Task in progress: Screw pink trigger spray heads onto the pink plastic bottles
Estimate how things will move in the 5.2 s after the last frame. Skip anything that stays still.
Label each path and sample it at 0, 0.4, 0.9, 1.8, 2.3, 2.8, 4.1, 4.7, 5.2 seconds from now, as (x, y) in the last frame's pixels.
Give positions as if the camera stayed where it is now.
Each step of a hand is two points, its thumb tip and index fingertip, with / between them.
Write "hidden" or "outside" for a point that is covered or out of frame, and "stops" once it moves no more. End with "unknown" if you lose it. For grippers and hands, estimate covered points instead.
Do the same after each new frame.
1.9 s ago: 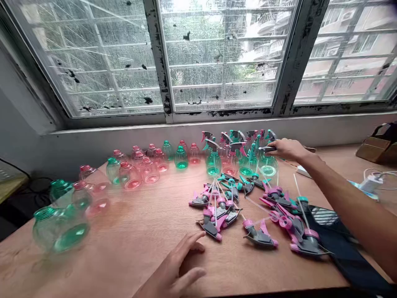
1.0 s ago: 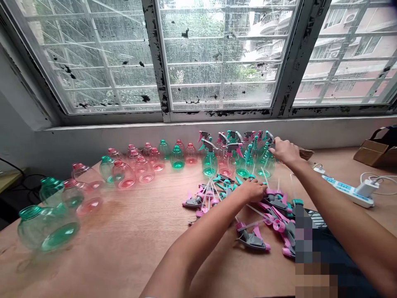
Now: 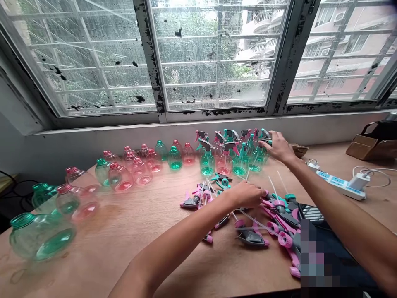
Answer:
pink plastic bottle: (120, 178) (120, 178) (120, 178) (122, 180) (135, 236) (174, 242) (200, 250) stops
pink and grey trigger spray head: (292, 241) (292, 241) (292, 241) (292, 241) (281, 261) hidden outside outside outside
left hand: (263, 204)/(264, 199) (206, 208)/(215, 206) (133, 235)/(135, 214) (130, 167)/(125, 160) (148, 225)/(128, 207) (178, 248)/(171, 225) (193, 267)/(182, 222) (194, 277)/(183, 219) (192, 284)/(181, 221)
right hand: (262, 141)/(269, 133) (290, 249)/(284, 218) (260, 255)/(263, 224) (261, 254)/(266, 226) (265, 241)/(261, 221) (260, 254)/(253, 239) (230, 258)/(227, 245) (228, 258)/(231, 253) (230, 259)/(230, 252)

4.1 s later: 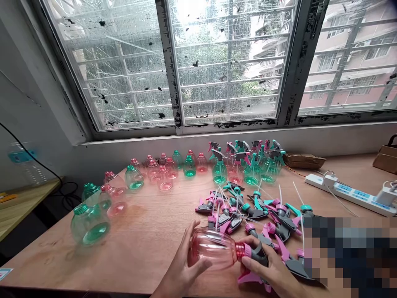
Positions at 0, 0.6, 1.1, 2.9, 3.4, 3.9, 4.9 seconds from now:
left hand: (209, 259)/(198, 221) (210, 266)/(199, 219) (208, 273)/(197, 220) (208, 267)/(198, 219) (195, 222)/(216, 225) (210, 261)/(206, 222) (213, 272)/(200, 222)
right hand: (243, 256)/(240, 247) (241, 257)/(243, 254) (242, 257)/(243, 253) unknown

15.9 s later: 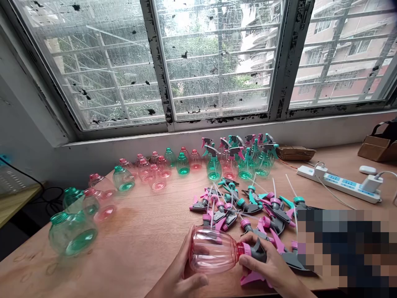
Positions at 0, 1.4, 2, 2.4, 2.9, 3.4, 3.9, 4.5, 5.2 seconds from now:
left hand: (206, 278)/(195, 227) (208, 277)/(195, 226) (205, 275)/(194, 226) (207, 277)/(189, 222) (206, 272)/(191, 223) stops

